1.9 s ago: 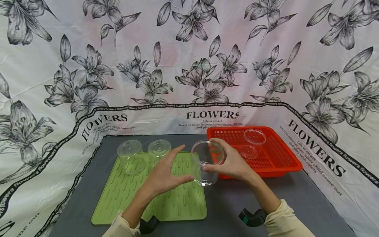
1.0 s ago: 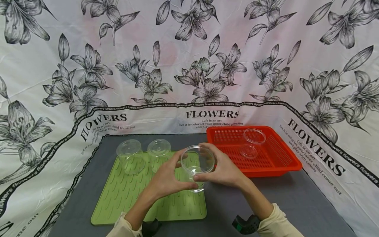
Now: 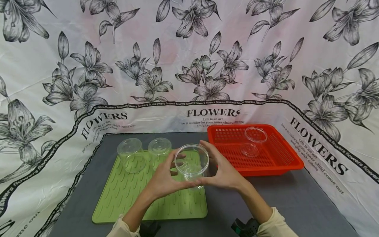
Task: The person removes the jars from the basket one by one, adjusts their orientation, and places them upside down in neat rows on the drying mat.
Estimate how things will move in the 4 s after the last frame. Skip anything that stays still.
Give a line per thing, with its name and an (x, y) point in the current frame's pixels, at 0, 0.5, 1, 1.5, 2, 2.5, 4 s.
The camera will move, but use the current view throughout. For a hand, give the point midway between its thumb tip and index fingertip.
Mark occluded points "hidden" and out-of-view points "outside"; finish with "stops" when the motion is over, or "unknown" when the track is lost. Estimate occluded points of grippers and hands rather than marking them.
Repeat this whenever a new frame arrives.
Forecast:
clear plastic jar: (192, 166) (190, 165) (189, 163) (190, 163) (191, 163) (193, 163) (190, 175)
left hand: (193, 165) (188, 162) (187, 162) (187, 162) (186, 161) (178, 156) (196, 175)
right hand: (200, 159) (202, 166) (202, 170) (203, 170) (203, 168) (205, 168) (199, 175)

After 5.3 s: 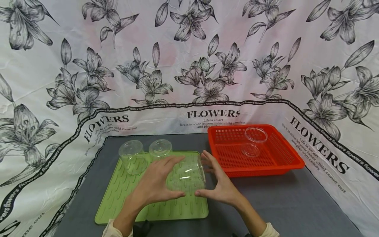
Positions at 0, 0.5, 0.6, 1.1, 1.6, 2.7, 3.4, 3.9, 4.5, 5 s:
clear plastic jar: (186, 174) (186, 173) (187, 173) (189, 173) (188, 174) (189, 174) (190, 171) (194, 165) (193, 161) (192, 159)
left hand: (189, 175) (187, 174) (187, 174) (189, 176) (188, 176) (187, 176) (171, 169) (151, 171) (129, 175) (124, 179)
right hand: (202, 170) (202, 170) (201, 171) (201, 169) (199, 170) (197, 169) (198, 166) (198, 160) (198, 155) (197, 152)

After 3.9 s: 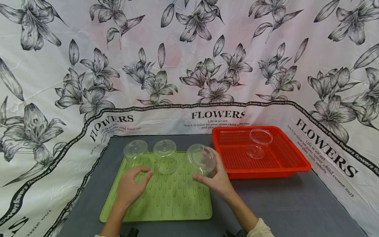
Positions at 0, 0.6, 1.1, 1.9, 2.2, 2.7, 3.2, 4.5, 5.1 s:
clear plastic jar: (198, 165) (198, 162) (196, 160) (195, 158) stops
left hand: (155, 171) (133, 175) (128, 179) stops
right hand: (203, 161) (202, 156) (202, 153) (200, 151) (199, 150) (197, 151) (197, 152) (199, 148) (209, 140)

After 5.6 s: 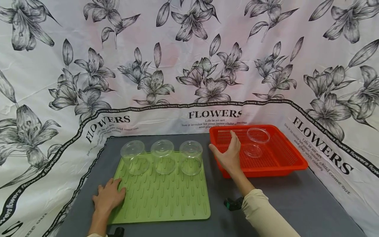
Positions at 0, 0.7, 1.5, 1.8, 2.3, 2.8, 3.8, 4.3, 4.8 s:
clear plastic jar: (256, 143) (256, 143) (256, 143) (256, 143) (256, 142) (256, 142) (256, 139) (255, 138) (253, 135)
left hand: (127, 182) (128, 178) (128, 174) (129, 174) (128, 174) (128, 174) (130, 173) (131, 171) (132, 169)
right hand: (223, 137) (242, 134) (260, 133) (262, 132) (264, 132) (265, 134) (262, 131) (260, 129) (259, 126)

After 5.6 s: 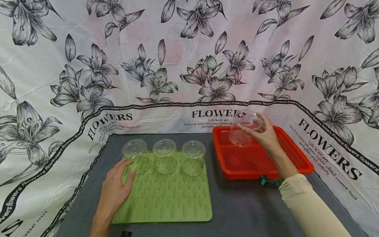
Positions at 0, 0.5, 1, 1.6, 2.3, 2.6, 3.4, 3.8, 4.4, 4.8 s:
clear plastic jar: (245, 129) (240, 131) (237, 134) (231, 137) (219, 145) (213, 150) (202, 161) (198, 163) (196, 164) (196, 164)
left hand: (138, 165) (141, 163) (146, 162) (153, 160) (162, 158) (169, 156) (190, 157) (193, 160) stops
right hand: (253, 119) (248, 120) (245, 122) (239, 125) (226, 134) (219, 140) (208, 151) (203, 155) (201, 158) (202, 158)

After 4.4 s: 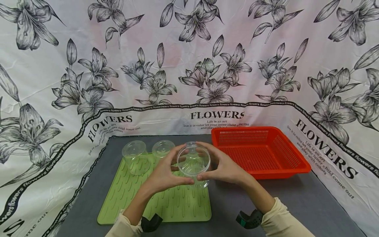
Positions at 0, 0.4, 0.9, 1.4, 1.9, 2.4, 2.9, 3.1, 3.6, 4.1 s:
left hand: (193, 161) (193, 162) (187, 159) (183, 158) (183, 158) (183, 158) (180, 156) (177, 154) (180, 154) (187, 159)
right hand: (199, 158) (199, 158) (205, 159) (204, 165) (204, 166) (204, 165) (206, 165) (208, 165) (206, 167) (203, 169)

